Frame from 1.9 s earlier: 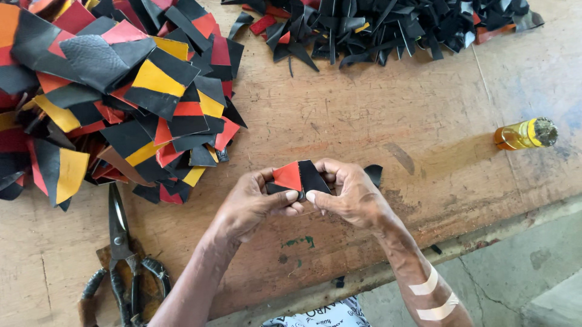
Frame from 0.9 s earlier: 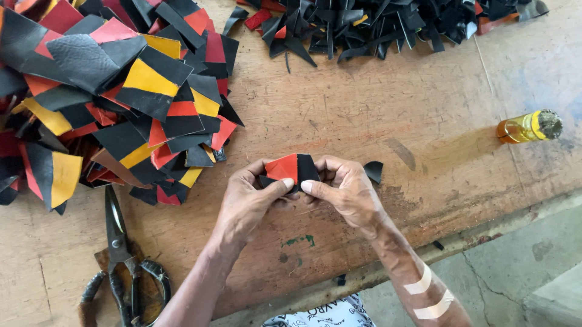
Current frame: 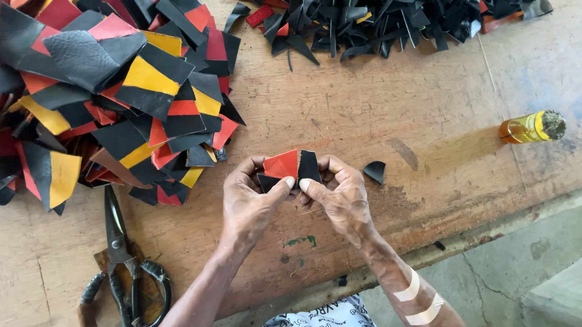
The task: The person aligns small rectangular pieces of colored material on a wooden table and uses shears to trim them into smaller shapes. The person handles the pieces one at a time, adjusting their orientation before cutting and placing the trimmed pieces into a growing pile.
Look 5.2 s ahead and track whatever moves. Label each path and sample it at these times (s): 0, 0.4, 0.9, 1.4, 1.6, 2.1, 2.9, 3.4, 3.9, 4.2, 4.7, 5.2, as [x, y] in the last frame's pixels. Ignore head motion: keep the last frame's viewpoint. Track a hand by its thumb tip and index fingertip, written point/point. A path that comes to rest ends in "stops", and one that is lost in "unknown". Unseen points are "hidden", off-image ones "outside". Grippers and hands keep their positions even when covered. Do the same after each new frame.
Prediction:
red and black leather patch: [289, 169] [289, 169] [294, 180] [294, 177] [293, 178] [299, 178] [301, 188] [300, 188] [302, 192] [302, 193] [305, 203] [329, 193]
left hand: [290, 178]/[280, 165] [291, 179]/[281, 161] [294, 186]/[288, 170] [295, 184]/[288, 170] [296, 184]/[290, 165] [296, 181]/[295, 163] [294, 182]/[296, 171] [297, 179]/[299, 178] [296, 178]/[303, 179] [297, 180]/[300, 183] [302, 189]/[306, 184] [313, 207]/[315, 186]
right hand: [304, 181]/[306, 175] [301, 181]/[302, 175] [307, 186]/[303, 177] [305, 184]/[304, 175] [307, 184]/[304, 176] [314, 178]/[308, 169] [309, 179]/[308, 172] [309, 176]/[304, 171] [308, 177]/[306, 173] [308, 179]/[308, 176] [312, 186]/[310, 184] [392, 167]/[399, 151]

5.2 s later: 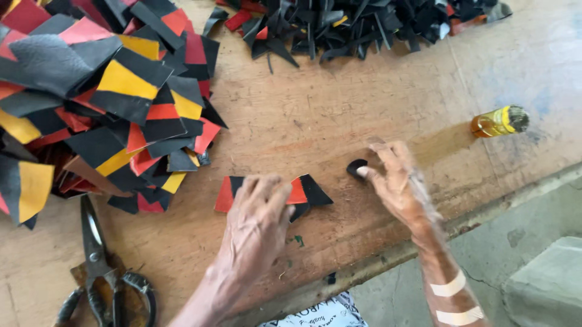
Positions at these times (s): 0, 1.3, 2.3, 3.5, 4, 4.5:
red and black leather patch: [303, 193] [307, 195] [286, 190] [293, 188] [291, 188] [231, 129]
small black rubbing piece: [356, 168] [318, 204] [292, 195] [304, 201] [347, 157] [353, 159]
left hand: [288, 208]/[288, 187] [304, 221]/[298, 199] [280, 223]/[286, 201] [281, 211]/[277, 206] [279, 198]/[263, 164] [213, 135]/[203, 119]
right hand: [364, 164]/[370, 148] [300, 186]/[306, 187] [291, 194]/[298, 193] [296, 198]/[301, 194] [335, 152]/[343, 149] [362, 166]/[372, 149]

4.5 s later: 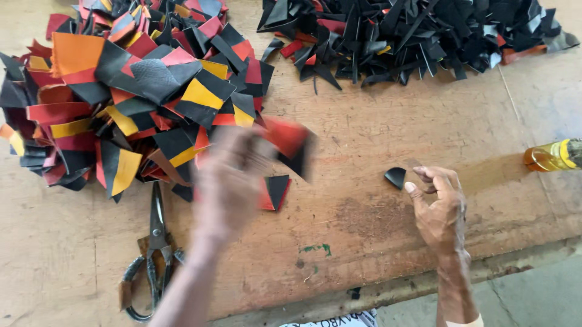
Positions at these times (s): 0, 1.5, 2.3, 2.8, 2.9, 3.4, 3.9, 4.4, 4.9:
red and black leather patch: [286, 144] [188, 105] stops
orange and black leather patch: [274, 193] [307, 205] [298, 188] [299, 190] [299, 190] [297, 191] [296, 191] [290, 188] [282, 192]
crimson leather piece: hidden [320, 227] [334, 192] [330, 190] [329, 189] [325, 191] [322, 189] stops
left hand: [274, 145]/[268, 132] [303, 208]/[299, 189] [300, 195]/[306, 181] [301, 196]/[310, 182] [301, 196]/[310, 182] [302, 198]/[309, 184] [289, 179]/[308, 180] [306, 201]/[304, 182] [297, 191]/[300, 182]
right hand: [406, 186]/[417, 169] [320, 228]/[318, 222] [336, 195]/[335, 179] [331, 196]/[331, 175] [330, 196]/[331, 175] [326, 197]/[326, 176] [325, 196]/[324, 174] [320, 198]/[321, 175] [318, 187]/[318, 175]

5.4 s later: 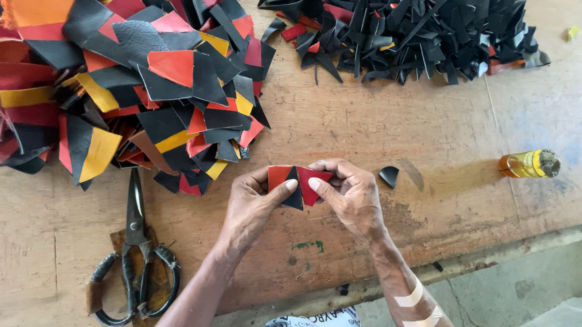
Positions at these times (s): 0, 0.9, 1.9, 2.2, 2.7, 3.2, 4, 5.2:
orange and black leather patch: [285, 185] [288, 191] [288, 189] [290, 189] [292, 189] [296, 181] [293, 181] [297, 172]
crimson leather piece: [312, 184] [315, 192] [316, 187] [319, 188] [319, 189] [325, 183] stops
left hand: [294, 184]/[295, 175] [295, 182]/[299, 182] [299, 193]/[300, 179] [299, 193]/[299, 180] [300, 192]/[301, 180] [306, 199]/[309, 184] [307, 196]/[308, 179] [304, 194]/[306, 183]
right hand: [313, 182]/[313, 169] [310, 181]/[309, 176] [314, 196]/[310, 202] [315, 197]/[308, 193] [312, 198]/[309, 199] [319, 197]/[316, 205] [312, 196]/[320, 209] [315, 197]/[316, 213]

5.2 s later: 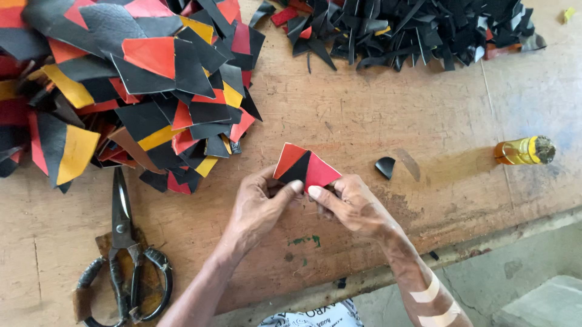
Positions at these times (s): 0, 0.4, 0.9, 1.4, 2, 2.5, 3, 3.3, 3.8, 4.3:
orange and black leather patch: [292, 165] [289, 171] [286, 186] [311, 199] [313, 193] [313, 196] [310, 197] stops
crimson leather piece: [321, 173] [317, 170] [308, 192] [330, 191] [332, 184] hidden hidden hidden [325, 194] [315, 172]
small black rubbing piece: [385, 166] [385, 166] [394, 165] [335, 209] [332, 195] [324, 182] [321, 183] [328, 178] [350, 220] [309, 189]
left hand: [300, 188]/[302, 176] [302, 187]/[304, 179] [301, 194]/[286, 156] [320, 218]/[319, 196] [313, 216]/[315, 192] [313, 220]/[314, 196] [315, 220]/[312, 199] [314, 219]/[312, 198] [314, 223]/[314, 201] [299, 227]/[309, 203]
right hand: [311, 191]/[311, 208] [309, 187]/[312, 198] [399, 165]/[404, 149] [335, 210]/[339, 205] [326, 187]/[329, 183] [328, 192]/[331, 188] [327, 189]/[328, 186] [333, 186]/[337, 187] [350, 216]/[357, 218] [317, 193]/[326, 193]

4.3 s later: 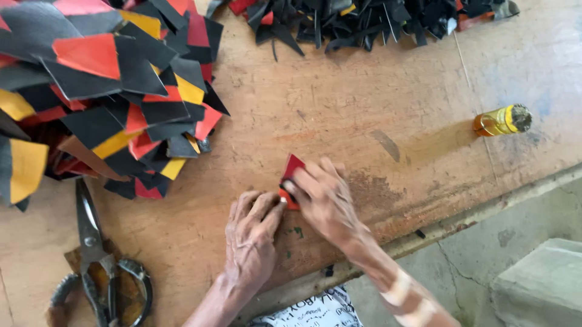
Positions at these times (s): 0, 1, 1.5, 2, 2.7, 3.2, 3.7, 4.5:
orange and black leather patch: [288, 195] [284, 203] [237, 176] [130, 128] stops
crimson leather piece: [293, 167] [287, 183] [244, 144] [118, 84] stops
small black rubbing piece: [288, 185] [317, 159] [317, 173] [350, 140] stops
large black shears: [93, 248] [93, 248] [93, 248] [93, 248] [68, 312] [77, 290] [210, 254] [242, 160]
brown rectangular scraper: [81, 261] [81, 261] [81, 261] [81, 261] [81, 261] [147, 250] [302, 194] [345, 153]
left hand: [275, 226]/[281, 200] [287, 221]/[269, 195] [225, 179]/[215, 180] [81, 249]/outside [47, 278]/[27, 289] [44, 268]/[41, 265] [225, 241]/[214, 229] outside
right hand: [289, 189]/[298, 188] [328, 164]/[329, 157] [329, 183]/[324, 174] [371, 155]/[383, 130] [133, 322]/[127, 278] [150, 271]/[144, 259] [285, 169]/[276, 150] [224, 190]/[228, 162]

